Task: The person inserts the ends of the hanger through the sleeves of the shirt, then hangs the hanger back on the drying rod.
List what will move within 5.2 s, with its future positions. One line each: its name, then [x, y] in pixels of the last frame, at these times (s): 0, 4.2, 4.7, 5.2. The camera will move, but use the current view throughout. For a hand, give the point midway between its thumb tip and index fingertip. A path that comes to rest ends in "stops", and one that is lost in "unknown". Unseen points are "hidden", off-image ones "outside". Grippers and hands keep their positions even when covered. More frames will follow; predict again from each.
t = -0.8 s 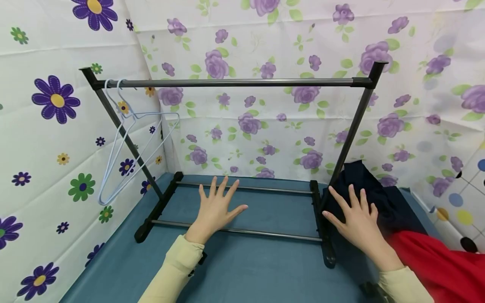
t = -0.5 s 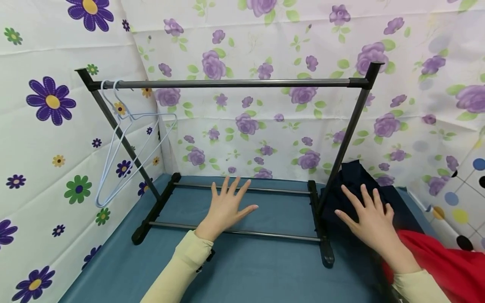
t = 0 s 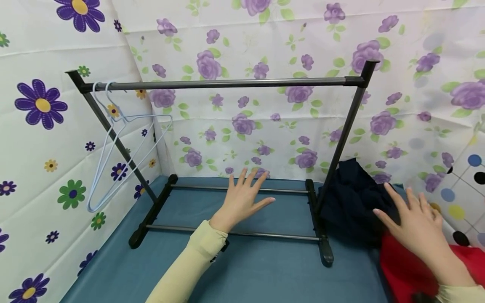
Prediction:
red shirt: [421, 274] [442, 267] [440, 253] [395, 234]
left hand: [267, 186] [418, 262] [422, 243] [379, 215]

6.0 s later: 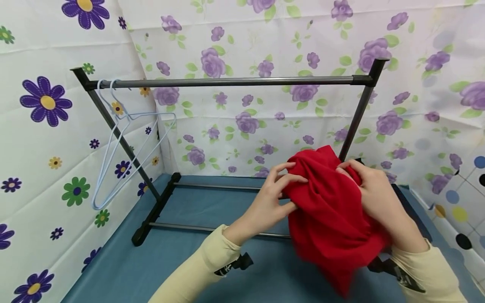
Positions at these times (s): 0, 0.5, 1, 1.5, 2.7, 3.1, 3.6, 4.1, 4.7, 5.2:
red shirt: [333, 215] [308, 218] [298, 231] [297, 241] [302, 241] [299, 242] [290, 235] [271, 207] [263, 199] [275, 229]
left hand: [302, 191] [278, 196] [267, 208] [266, 223] [282, 223] [273, 229] [252, 210] [235, 172] [234, 164] [256, 220]
right hand: [334, 172] [310, 177] [298, 192] [292, 205] [320, 214] [316, 215] [319, 202] [321, 177] [320, 176] [313, 207]

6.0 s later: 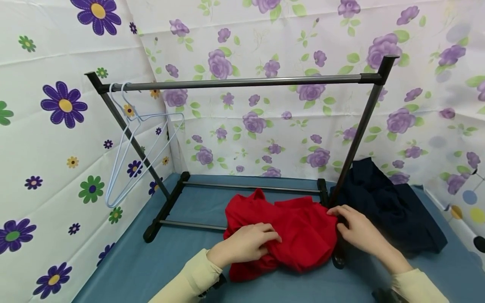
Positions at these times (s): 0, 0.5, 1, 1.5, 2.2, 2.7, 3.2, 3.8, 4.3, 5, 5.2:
red shirt: [286, 233] [281, 234] [280, 235] [280, 239] [277, 237] [275, 212] [284, 229] [283, 241] stops
left hand: [272, 244] [257, 203] [248, 209] [246, 223] [246, 220] [249, 187] [252, 217] [241, 238] [229, 222] [260, 229] [255, 233]
right hand: [328, 215] [321, 191] [300, 203] [295, 223] [296, 218] [309, 195] [314, 215] [314, 239] [316, 225] [279, 197] [269, 205]

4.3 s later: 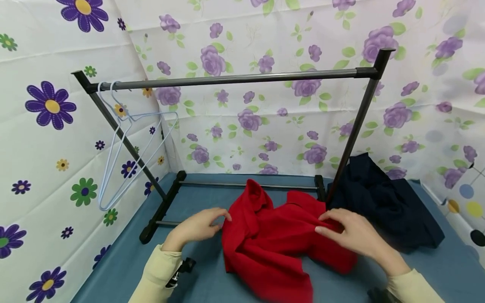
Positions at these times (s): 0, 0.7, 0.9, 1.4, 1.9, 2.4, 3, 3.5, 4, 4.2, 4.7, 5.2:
red shirt: [279, 239] [279, 240] [278, 241] [273, 247] [270, 244] [266, 226] [272, 235] [276, 245] stops
left hand: [225, 221] [256, 227] [252, 231] [239, 232] [229, 221] [221, 179] [236, 183] [240, 211] [237, 216] [237, 212] [243, 206] [244, 207]
right hand: [313, 222] [275, 196] [265, 203] [268, 224] [269, 213] [292, 189] [314, 207] [309, 248] [305, 242] [303, 222] [275, 183] [257, 179]

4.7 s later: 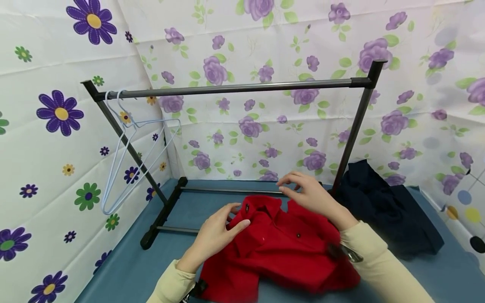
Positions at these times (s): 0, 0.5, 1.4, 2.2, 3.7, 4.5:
red shirt: [276, 249] [274, 250] [269, 251] [266, 243] [267, 226] [266, 189]
left hand: [243, 212] [244, 213] [236, 229] [226, 206] [224, 158] [212, 112]
right hand: [275, 188] [258, 185] [257, 202] [261, 185] [272, 160] [280, 119]

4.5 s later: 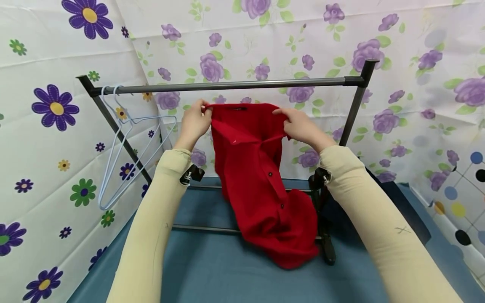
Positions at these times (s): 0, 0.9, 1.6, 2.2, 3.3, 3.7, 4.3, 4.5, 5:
red shirt: [261, 185] [262, 198] [265, 208] stops
left hand: [209, 109] [219, 129] [230, 154] [231, 161] [229, 166] [225, 165] [220, 168] [219, 169] [231, 174]
right hand: [276, 117] [276, 149] [278, 160] [283, 159] [284, 160] [285, 163] [287, 164] [287, 165] [278, 163]

